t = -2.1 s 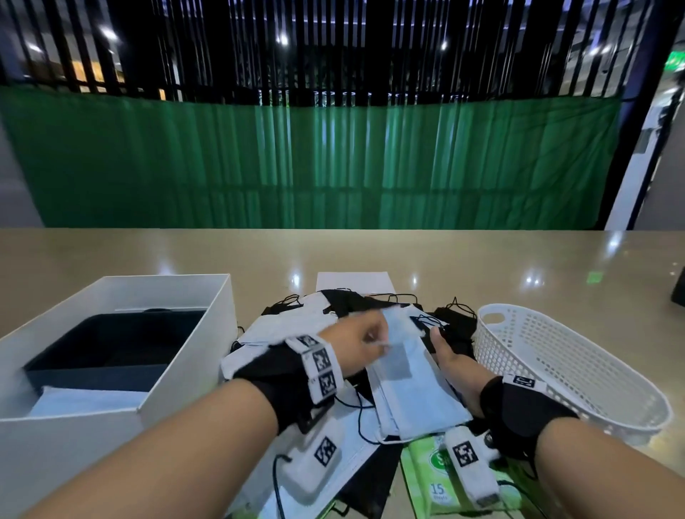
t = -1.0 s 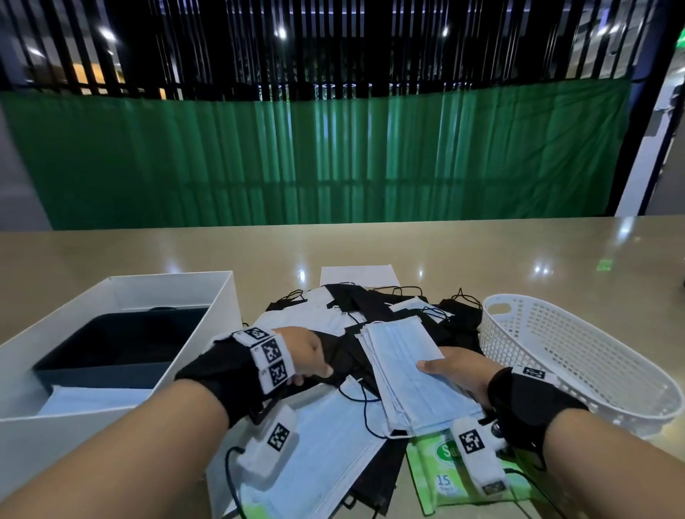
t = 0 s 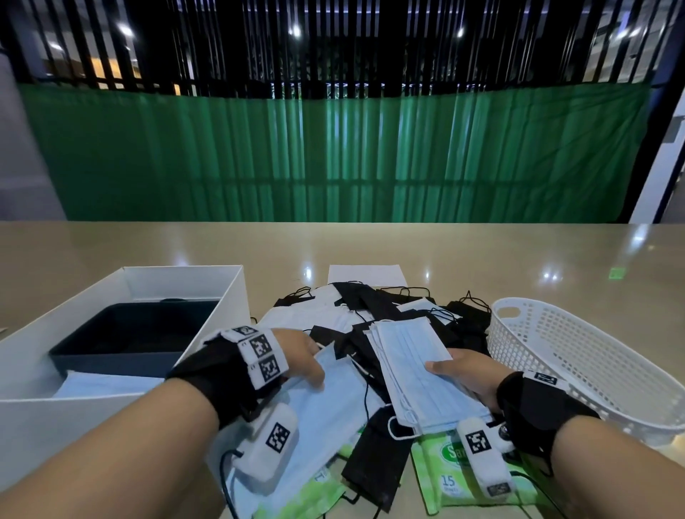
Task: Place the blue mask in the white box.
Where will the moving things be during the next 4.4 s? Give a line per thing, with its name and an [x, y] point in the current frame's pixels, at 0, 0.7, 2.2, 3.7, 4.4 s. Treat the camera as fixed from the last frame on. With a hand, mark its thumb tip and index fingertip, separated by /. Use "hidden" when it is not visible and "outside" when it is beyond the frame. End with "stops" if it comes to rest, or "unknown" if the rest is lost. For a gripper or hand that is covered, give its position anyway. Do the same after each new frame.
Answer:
stack of blue masks: [422, 372] [422, 379] [359, 334] [390, 397] [387, 403]
left hand: [325, 384]/[316, 371] [362, 310]/[358, 308] [377, 323]/[370, 306] [397, 398]/[393, 379] [393, 403]/[388, 389]
right hand: [414, 367]/[416, 374] [457, 320]/[433, 371] [354, 326]/[343, 311] [434, 303]/[424, 283] [356, 329]/[365, 329]

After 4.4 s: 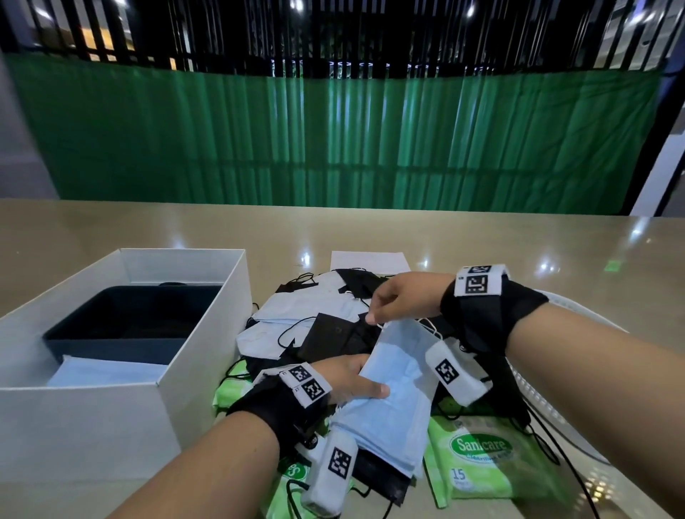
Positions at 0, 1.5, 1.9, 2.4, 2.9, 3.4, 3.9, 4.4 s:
stack of blue masks: [394, 394] [369, 292] [340, 282] [329, 267] [334, 271] [330, 269] [344, 271] [382, 326]
left hand: [400, 394]/[395, 380] [362, 279]/[370, 282] [323, 264]/[334, 281] [313, 255]/[326, 266] [336, 266]/[343, 276] [322, 266]/[326, 274] [330, 245]/[335, 266] [396, 302]/[388, 279]
right hand: [364, 318]/[373, 318] [381, 310]/[373, 308] [403, 274]/[381, 316] [401, 282]/[400, 296] [367, 314]/[386, 291] [381, 309]/[386, 304] [414, 280]/[416, 281] [381, 315]/[375, 286]

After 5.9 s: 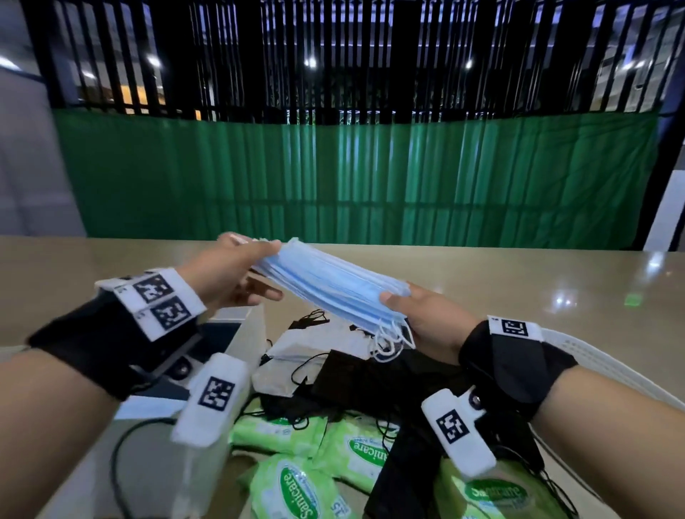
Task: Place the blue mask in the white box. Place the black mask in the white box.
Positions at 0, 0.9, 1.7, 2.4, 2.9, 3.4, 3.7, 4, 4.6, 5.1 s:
stack of blue masks: [332, 286] [152, 372] [119, 401] stops
stack of black masks: hidden hidden [348, 385] [383, 373] [377, 374] [370, 371] [374, 358] [374, 342] [358, 322] [398, 377]
left hand: [280, 243]/[272, 249] [45, 373]/[69, 371] [259, 292]/[260, 289] [336, 376]/[316, 378] [317, 356]/[329, 354] [335, 381]/[341, 370] [316, 365]/[323, 353] [309, 362]/[320, 349] [312, 309]/[333, 301] [333, 321]/[367, 349]
right hand: [381, 293]/[366, 289] [184, 376]/[184, 340] [336, 322]/[333, 327] [446, 376]/[467, 364] [437, 368]/[455, 361] [410, 351]/[425, 362] [424, 320]/[424, 325] [406, 313]/[416, 311] [399, 327]/[401, 334] [426, 358]/[445, 361]

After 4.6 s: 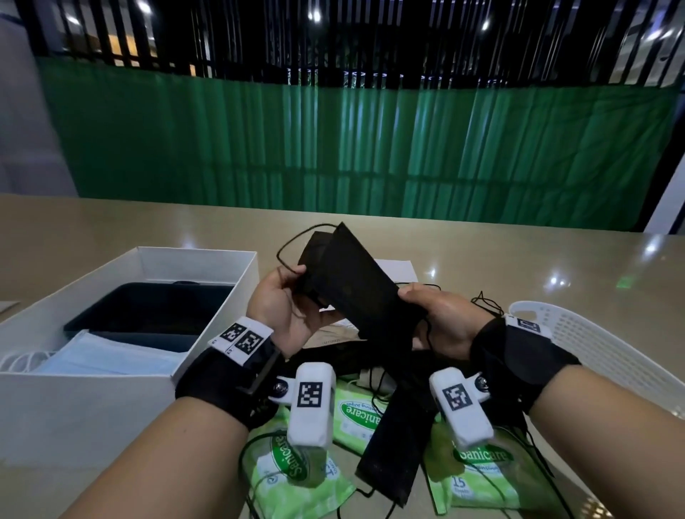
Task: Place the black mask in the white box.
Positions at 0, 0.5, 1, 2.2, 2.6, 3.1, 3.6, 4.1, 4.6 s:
stack of black masks: [355, 287] [394, 344] [383, 368] [382, 373] [390, 365] [379, 360] [394, 314] [398, 322] [397, 323]
left hand: [308, 271]/[331, 263] [330, 286]/[364, 315] [339, 356]/[353, 343] [328, 349]/[343, 343] [316, 319]/[351, 337] [350, 334]/[345, 347] [387, 300]/[392, 280] [415, 326]/[409, 287] [387, 294]/[377, 285]
right hand: [397, 294]/[400, 300] [423, 326]/[443, 329] [430, 310]/[445, 317] [492, 250]/[485, 238] [443, 365]/[441, 359] [424, 356]/[443, 353] [410, 333]/[404, 320] [392, 330]/[383, 300] [397, 321]/[390, 314]

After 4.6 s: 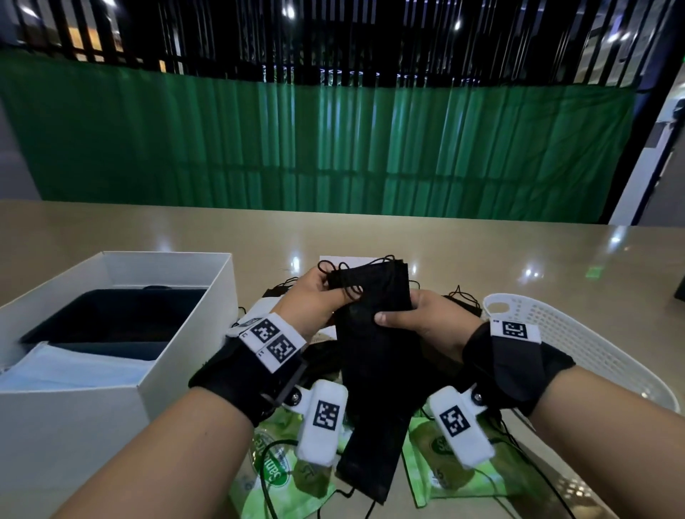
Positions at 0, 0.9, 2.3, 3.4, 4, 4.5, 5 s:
stack of black masks: [375, 321] [359, 355] [374, 343] [318, 264] [115, 207] [102, 260] [116, 304]
left hand: [364, 293]/[354, 285] [306, 336]/[307, 329] [297, 282]/[307, 287] [241, 225]/[228, 245] [65, 158]/[70, 162] [66, 224]/[73, 217] [80, 268]/[67, 280]
right hand: [374, 319]/[367, 312] [395, 343]/[407, 355] [403, 353]/[404, 358] [425, 262]/[422, 255] [284, 252]/[265, 239] [232, 258]/[229, 262] [190, 267]/[205, 268]

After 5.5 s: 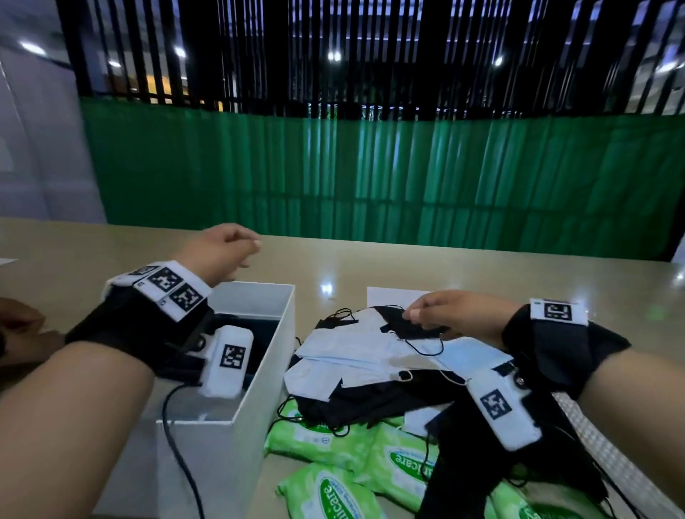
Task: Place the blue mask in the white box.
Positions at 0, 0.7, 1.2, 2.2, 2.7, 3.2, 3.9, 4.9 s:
thin stack of blue masks: [348, 349] [348, 349] [377, 359] [396, 414] [393, 427] [395, 427] [393, 426] [392, 418]
left hand: [259, 241]/[263, 243] [363, 366]/[348, 337] [356, 371]/[354, 346] [380, 372]/[388, 373] [360, 358]/[382, 378] [375, 393]/[383, 390] [368, 392]/[374, 392] [355, 360]/[372, 381]
right hand: [403, 313]/[403, 321] [493, 358]/[503, 362] [477, 367]/[482, 374] [508, 375]/[514, 366] [462, 356]/[441, 348] [430, 380]/[442, 388] [469, 357]/[470, 362] [431, 453]/[431, 441]

